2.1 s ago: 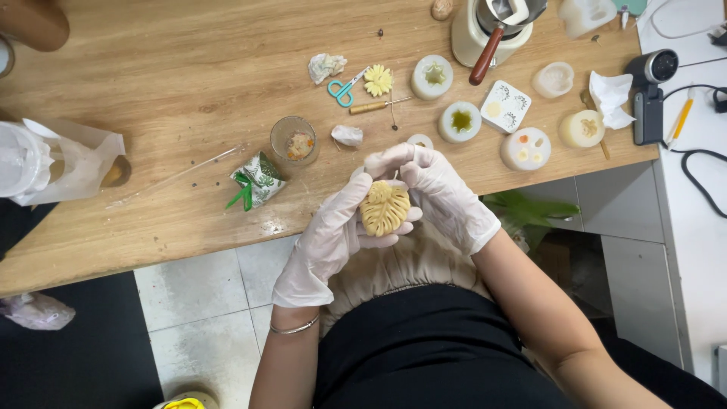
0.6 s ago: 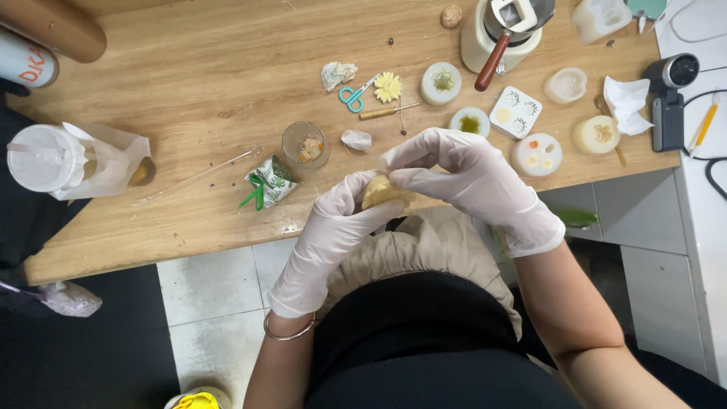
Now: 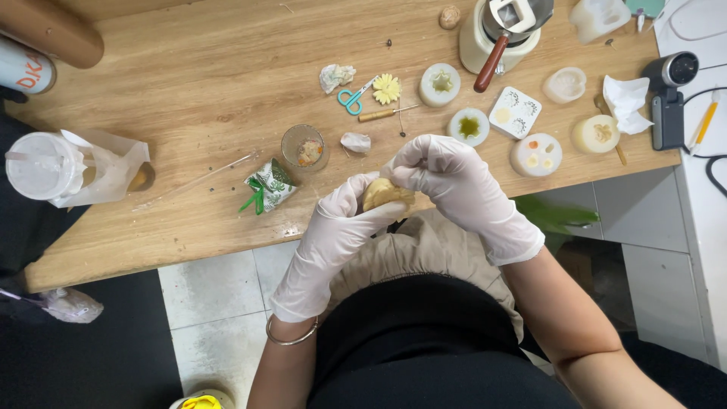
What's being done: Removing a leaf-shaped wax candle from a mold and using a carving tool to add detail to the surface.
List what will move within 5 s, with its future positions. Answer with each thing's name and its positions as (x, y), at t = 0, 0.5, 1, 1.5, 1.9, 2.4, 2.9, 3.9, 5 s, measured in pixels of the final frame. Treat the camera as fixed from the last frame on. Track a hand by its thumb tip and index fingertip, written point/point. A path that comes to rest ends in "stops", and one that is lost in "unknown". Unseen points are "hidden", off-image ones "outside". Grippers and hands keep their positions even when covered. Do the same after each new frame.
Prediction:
leaf-shaped yellow wax candle: (386, 195) (383, 190) (372, 172) (376, 176) (381, 179) (395, 193) (387, 188) (385, 185) (391, 198)
left hand: (402, 208)/(396, 181) (391, 195)/(390, 176) (333, 158)/(374, 145) (345, 168)/(372, 158) (351, 169)/(379, 162) (373, 180)/(394, 172) (367, 179)/(384, 165) (365, 178)/(379, 164) (393, 206)/(391, 193)
right hand: (398, 177)/(399, 172) (402, 167)/(392, 157) (435, 148)/(416, 153) (417, 156)/(397, 159) (405, 169)/(391, 159) (407, 155)/(399, 154) (401, 164)/(394, 162) (416, 141)/(395, 155) (406, 172)/(413, 180)

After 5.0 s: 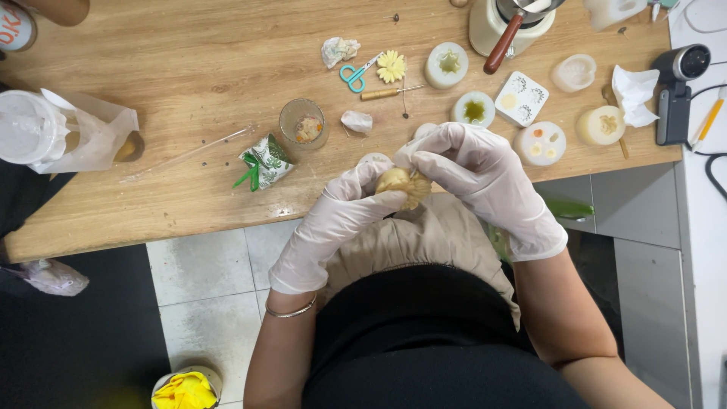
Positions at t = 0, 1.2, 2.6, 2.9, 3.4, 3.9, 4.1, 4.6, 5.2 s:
leaf-shaped yellow wax candle: (402, 186) (397, 164) (394, 156) (391, 167) (391, 171) (388, 176) stops
left hand: (403, 195)/(402, 181) (399, 171)/(401, 153) (407, 175)/(387, 125) (409, 176)/(399, 135) (391, 172)/(385, 140) (325, 137)/(386, 143) (326, 139)/(387, 149) (347, 146)/(399, 152) (364, 166)/(390, 149)
right hand: (421, 160)/(427, 169) (424, 146)/(410, 144) (411, 165)/(425, 151) (408, 164)/(416, 152) (434, 156)/(447, 127) (434, 143)/(427, 141) (435, 142)/(427, 144) (421, 172)/(421, 137) (406, 169)/(410, 156)

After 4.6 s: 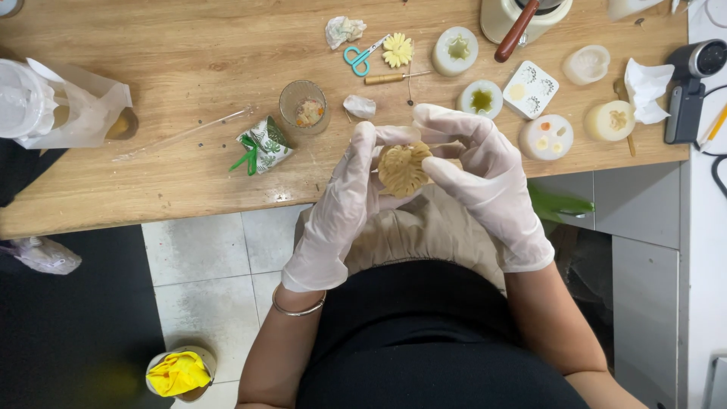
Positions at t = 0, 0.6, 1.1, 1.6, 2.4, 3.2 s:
leaf-shaped yellow wax candle: (403, 168) (399, 170) (396, 169) (395, 170) (395, 155) (416, 164)
left hand: (356, 131)/(408, 140) (373, 153)/(400, 137) (390, 165)/(381, 118) (378, 151)/(400, 138) (409, 161)/(408, 131) (425, 178)/(426, 152)
right hand: (431, 162)/(432, 125) (415, 158)/(421, 145) (414, 157)/(417, 149) (411, 162)/(416, 146) (409, 166)/(417, 152) (423, 176)/(440, 179)

